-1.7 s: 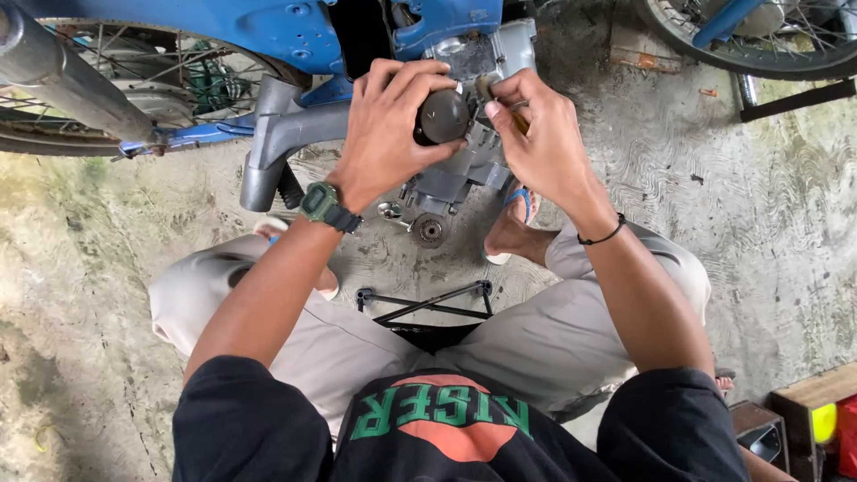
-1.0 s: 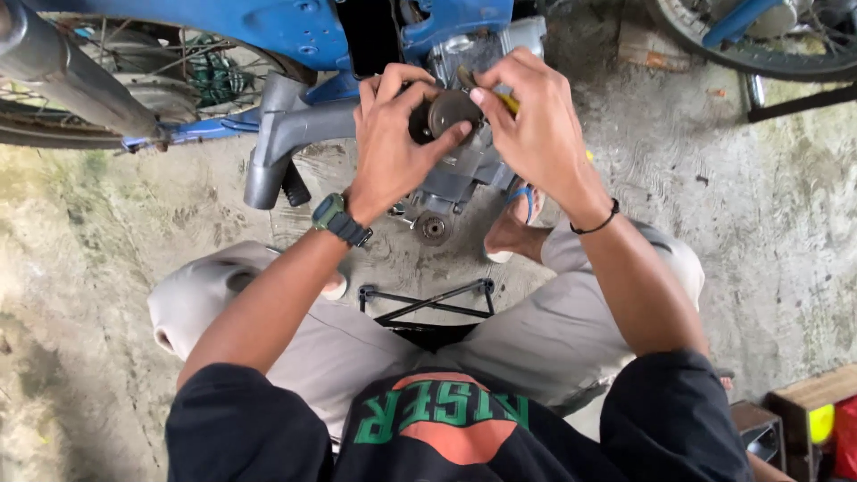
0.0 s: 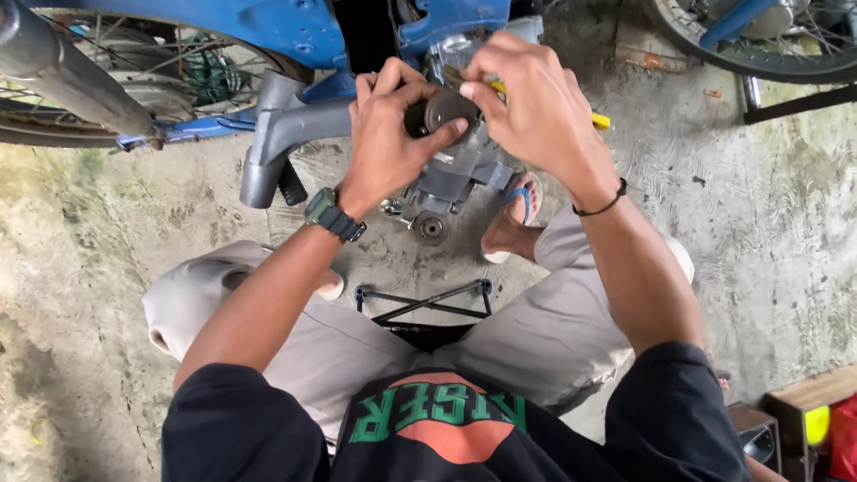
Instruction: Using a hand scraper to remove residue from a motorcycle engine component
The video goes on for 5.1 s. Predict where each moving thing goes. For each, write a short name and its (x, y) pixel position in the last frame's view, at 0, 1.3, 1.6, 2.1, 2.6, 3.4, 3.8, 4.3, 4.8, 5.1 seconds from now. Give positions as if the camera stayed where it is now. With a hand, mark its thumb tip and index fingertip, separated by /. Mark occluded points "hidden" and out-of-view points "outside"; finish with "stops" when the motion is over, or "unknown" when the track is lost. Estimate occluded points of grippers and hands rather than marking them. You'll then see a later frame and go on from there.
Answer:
yellow-handled scraper: (522, 96) (513, 112) (516, 116) (520, 121) (508, 112) (515, 119) (526, 114) (534, 99) (533, 81) (524, 92)
left hand: (466, 123)/(443, 105) (467, 120)/(440, 106) (471, 121)/(442, 105) (470, 123)/(441, 105) (472, 127)/(434, 97) (467, 123)/(437, 96) (465, 130)/(435, 98) (472, 109)/(469, 71) (468, 115)/(450, 113) (466, 135)/(454, 104)
right hand: (468, 83)/(477, 88) (480, 92)/(486, 103) (485, 99)/(488, 107) (492, 114)/(490, 117) (485, 101)/(487, 104) (489, 106)/(491, 106) (493, 93)/(496, 94) (497, 96)/(498, 81) (490, 103)/(457, 96) (465, 115)/(443, 115)

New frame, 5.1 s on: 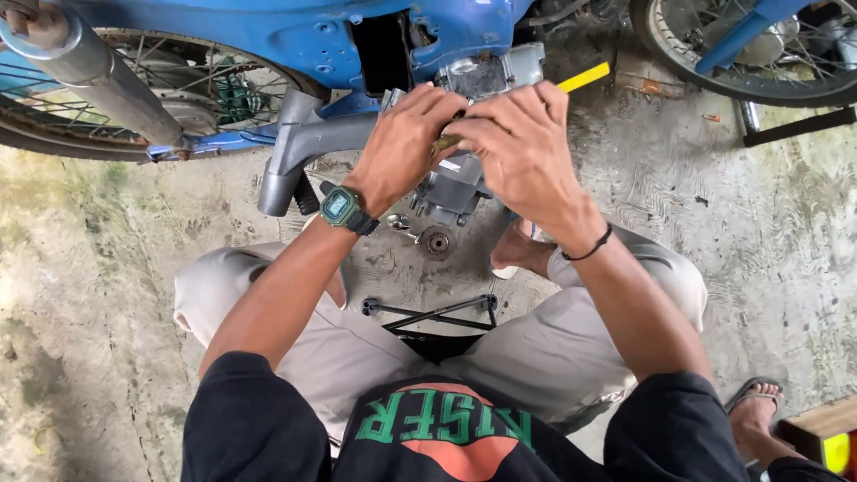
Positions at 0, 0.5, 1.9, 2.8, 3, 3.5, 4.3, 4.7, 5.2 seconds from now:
yellow-handled scraper: (525, 104) (541, 104) (550, 121) (532, 118) (531, 124) (526, 125) (531, 123) (539, 123) (544, 121)
round dark engine piston: (451, 129) (462, 128) (468, 136) stops
right hand: (472, 125)/(451, 125) (490, 120)/(473, 118) (505, 130)/(497, 124) (505, 126)/(491, 121) (495, 137)/(485, 132) (503, 140)/(490, 132) (499, 134)/(488, 126) (514, 129)/(490, 127) (511, 130)/(490, 124)

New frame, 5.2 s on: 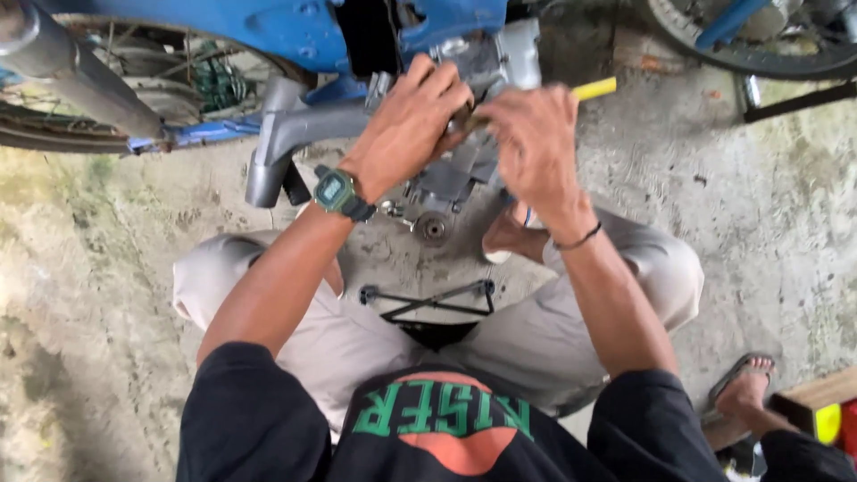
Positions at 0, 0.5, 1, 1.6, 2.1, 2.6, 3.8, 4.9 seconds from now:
yellow-handled scraper: (538, 106) (532, 110) (535, 105) (529, 119) (525, 136) (523, 136) (546, 125) (535, 125)
round dark engine piston: (457, 122) (456, 125) (456, 123) (462, 121) (467, 124) (468, 121) (498, 89) (456, 109)
left hand: (462, 118)/(457, 104) (464, 128)/(462, 101) (464, 127)/(459, 104) (461, 124)/(455, 108) (468, 118)/(458, 104) (471, 113)/(457, 102) (510, 116)/(503, 59) (447, 121)/(459, 77)
right hand: (504, 115)/(482, 110) (499, 122)/(466, 116) (484, 118)/(460, 115) (488, 116)/(490, 103) (494, 119)/(502, 107) (492, 115)/(498, 107) (541, 78)/(528, 60) (494, 105)/(502, 98)

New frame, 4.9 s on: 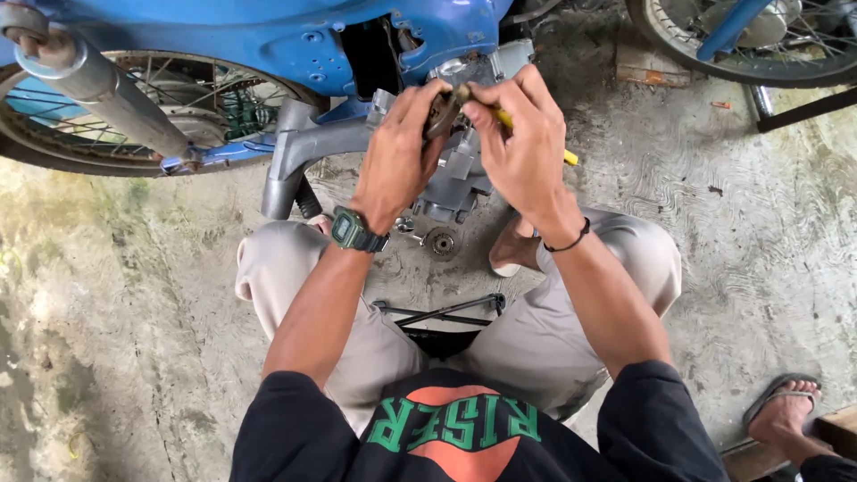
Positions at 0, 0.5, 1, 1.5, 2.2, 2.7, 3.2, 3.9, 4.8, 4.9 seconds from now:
yellow-handled scraper: (509, 123) (500, 113) (501, 126) (496, 132) (507, 143) (515, 127) (509, 131) (508, 132) (511, 124) (510, 134)
round dark engine piston: (442, 115) (437, 111) (441, 123) (437, 129) (444, 135) (447, 135) (446, 132) stops
left hand: (436, 127)/(442, 85) (432, 120)/(439, 81) (442, 128)/(445, 94) (442, 140)/(444, 100) (449, 149)/(455, 105) (445, 152)/(449, 102) (443, 145)/(450, 104) (443, 140)/(448, 101) (443, 139)/(447, 92) (443, 152)/(445, 96)
right hand: (468, 105)/(479, 101) (459, 99)/(473, 94) (459, 117)/(464, 108) (456, 125)/(460, 113) (460, 138)/(465, 140) (468, 112)/(472, 119) (466, 119)/(468, 109) (471, 114)/(471, 113) (468, 109)/(473, 97) (456, 131)/(461, 139)

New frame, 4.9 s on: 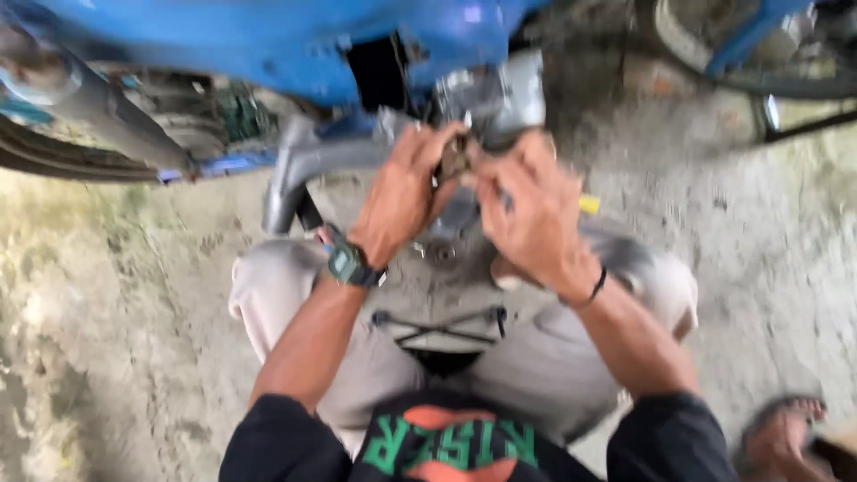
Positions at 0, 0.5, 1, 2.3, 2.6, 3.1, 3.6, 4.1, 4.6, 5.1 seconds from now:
yellow-handled scraper: (528, 174) (525, 180) (526, 156) (533, 159) (535, 175) (526, 178) (529, 172) (528, 159) (519, 179) (522, 168)
left hand: (453, 180)/(458, 126) (457, 178)/(455, 130) (456, 169)/(460, 123) (457, 165)/(465, 117) (457, 167)/(465, 119) (457, 166)/(460, 122) (459, 161)/(460, 120) (454, 161)/(459, 119) (451, 166)/(459, 118) (447, 156)/(455, 116)
right hand: (471, 170)/(475, 176) (473, 179)/(476, 184) (485, 138)/(490, 126) (497, 136)/(500, 137) (480, 159)/(486, 166) (477, 169)/(490, 167) (498, 150)/(489, 164) (487, 142)/(491, 136) (474, 163)/(476, 153) (483, 148)/(486, 144)

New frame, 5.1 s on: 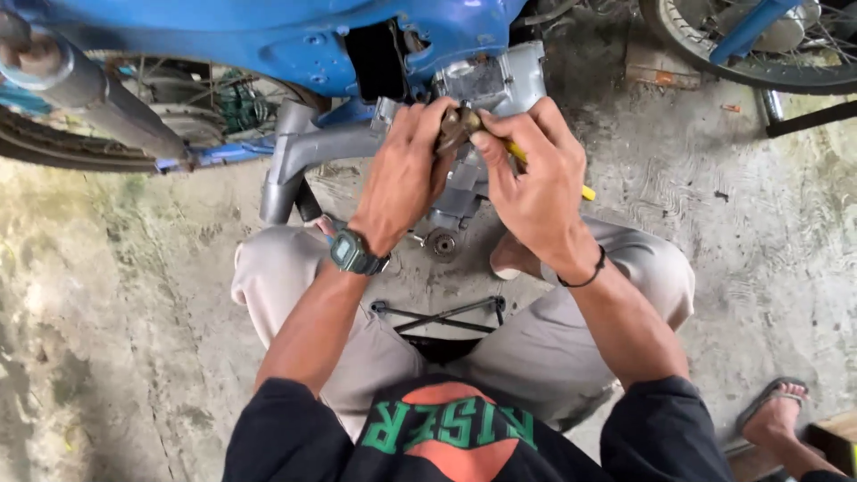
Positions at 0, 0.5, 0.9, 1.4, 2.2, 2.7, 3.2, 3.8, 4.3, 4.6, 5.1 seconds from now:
yellow-handled scraper: (521, 154) (519, 153) (508, 162) (508, 159) (512, 141) (623, 226) (570, 165) (532, 120) (519, 123) (521, 102) (522, 107)
round dark engine piston: (453, 130) (450, 128) (446, 127) (440, 129) (444, 125) (456, 151) (452, 129) (448, 141) (446, 140) stops
left hand: (447, 143)/(454, 102) (444, 139)/(448, 101) (444, 140)/(447, 103) (439, 139)/(441, 105) (433, 147)/(439, 107) (475, 157)/(462, 130) (462, 144)/(455, 108) (458, 149)/(453, 119) (462, 138)/(455, 116) (459, 131)/(453, 117) (465, 142)/(459, 105)
right hand: (482, 133)/(485, 130) (471, 134)/(480, 130) (462, 142)/(470, 139) (459, 138)/(471, 140) (468, 132)/(480, 150) (494, 213)/(525, 219) unknown

